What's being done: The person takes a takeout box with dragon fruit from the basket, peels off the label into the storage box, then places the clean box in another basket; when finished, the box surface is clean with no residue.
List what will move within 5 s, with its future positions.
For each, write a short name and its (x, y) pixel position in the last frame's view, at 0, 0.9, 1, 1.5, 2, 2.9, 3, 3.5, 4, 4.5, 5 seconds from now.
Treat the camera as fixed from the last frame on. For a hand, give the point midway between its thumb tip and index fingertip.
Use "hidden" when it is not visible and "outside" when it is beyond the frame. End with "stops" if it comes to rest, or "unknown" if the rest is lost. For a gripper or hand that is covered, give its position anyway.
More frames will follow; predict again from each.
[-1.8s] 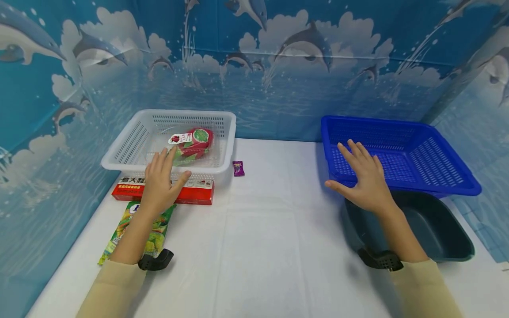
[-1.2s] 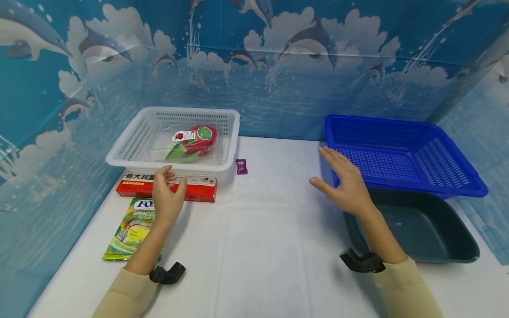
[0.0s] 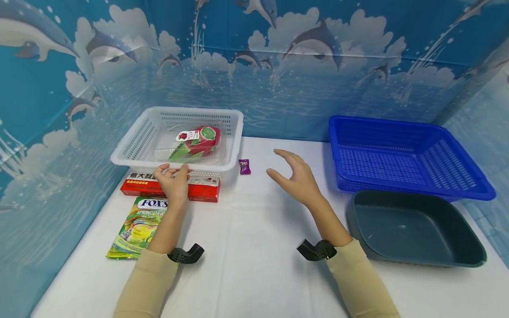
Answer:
clear plastic takeout box with dragon fruit: (192, 143) (192, 143) (192, 143) (192, 143) (192, 143) (187, 143) (185, 144) (181, 142) (181, 144) (181, 144) (181, 135)
white label with red fruit picture: (188, 136) (188, 136) (188, 136) (188, 136) (188, 136) (183, 136) (181, 136) (175, 135) (175, 137) (177, 138) (179, 127)
right hand: (278, 160) (233, 146) (229, 146) (222, 138) (220, 132) (221, 138) (220, 138) (219, 130) (211, 132) (213, 134) (218, 126)

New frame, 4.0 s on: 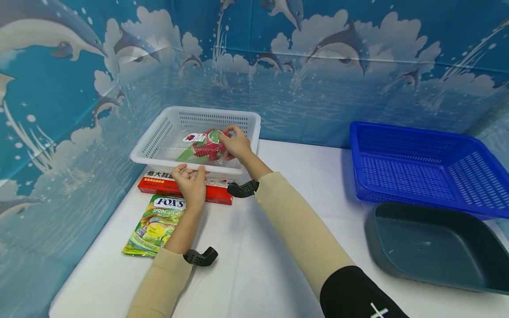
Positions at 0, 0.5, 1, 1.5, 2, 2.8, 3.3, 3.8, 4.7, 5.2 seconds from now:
clear plastic takeout box with dragon fruit: (200, 145) (200, 146) (201, 136) (207, 130) (217, 125) (244, 127) (262, 135) (281, 145) (295, 169) (294, 191)
white label with red fruit picture: (194, 138) (196, 138) (198, 128) (204, 120) (215, 115) (243, 118) (262, 126) (281, 136) (296, 161) (295, 184)
right hand: (229, 134) (231, 136) (236, 129) (246, 121) (261, 115) (294, 116) (315, 127) (337, 140) (356, 168) (357, 190)

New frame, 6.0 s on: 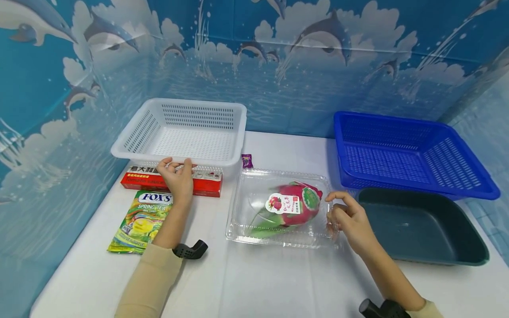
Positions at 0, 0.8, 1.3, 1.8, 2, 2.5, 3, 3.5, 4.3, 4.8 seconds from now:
white label with red fruit picture: (282, 204) (282, 208) (279, 208) (280, 209) (280, 209) (280, 209) (279, 210) (278, 210) (285, 202) (298, 203)
left hand: (188, 159) (187, 159) (188, 159) (197, 162) (209, 168) (238, 186) (248, 198) stops
right hand: (337, 207) (333, 213) (330, 209) (332, 205) (332, 203) (309, 204) (302, 206) (299, 205) (306, 194) (322, 193)

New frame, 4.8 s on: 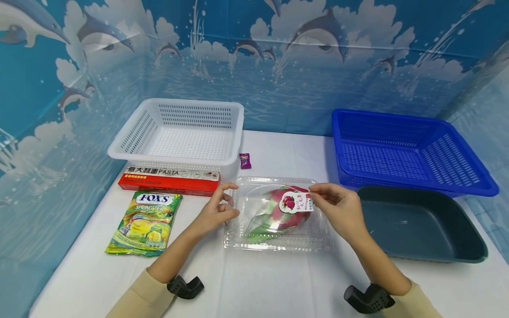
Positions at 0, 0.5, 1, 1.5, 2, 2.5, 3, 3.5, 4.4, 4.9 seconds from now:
white label with red fruit picture: (296, 202) (312, 203) (331, 204) (353, 205) (376, 206) (374, 217) (372, 217) stops
right hand: (319, 192) (336, 193) (356, 197) (378, 197) (401, 199) (392, 210) (389, 210) (391, 208) (410, 195) (428, 182)

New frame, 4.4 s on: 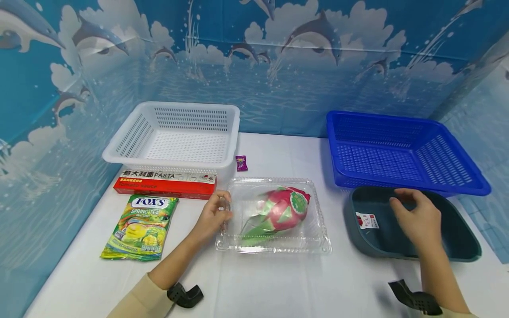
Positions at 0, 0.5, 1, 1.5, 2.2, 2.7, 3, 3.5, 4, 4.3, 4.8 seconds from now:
clear plastic takeout box with dragon fruit: (274, 215) (276, 212) (283, 199) (296, 179) (331, 155) (346, 134) (363, 126) (398, 127) (400, 140) (394, 145) (389, 149)
left hand: (238, 208) (237, 205) (242, 192) (252, 172) (282, 146) (299, 123) (315, 115) (348, 113) (361, 122) (366, 127) (374, 127)
right hand: (404, 195) (421, 182) (420, 177) (421, 179) stops

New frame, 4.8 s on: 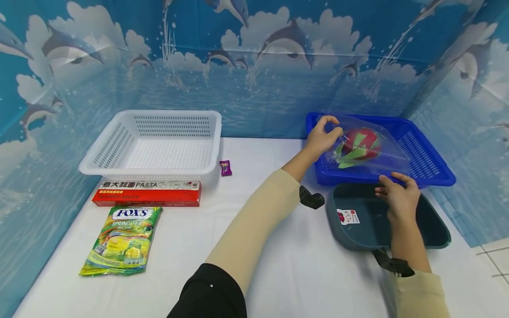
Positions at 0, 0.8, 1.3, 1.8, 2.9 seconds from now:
left hand: (348, 127) (353, 135) (349, 132) (350, 137) (324, 146)

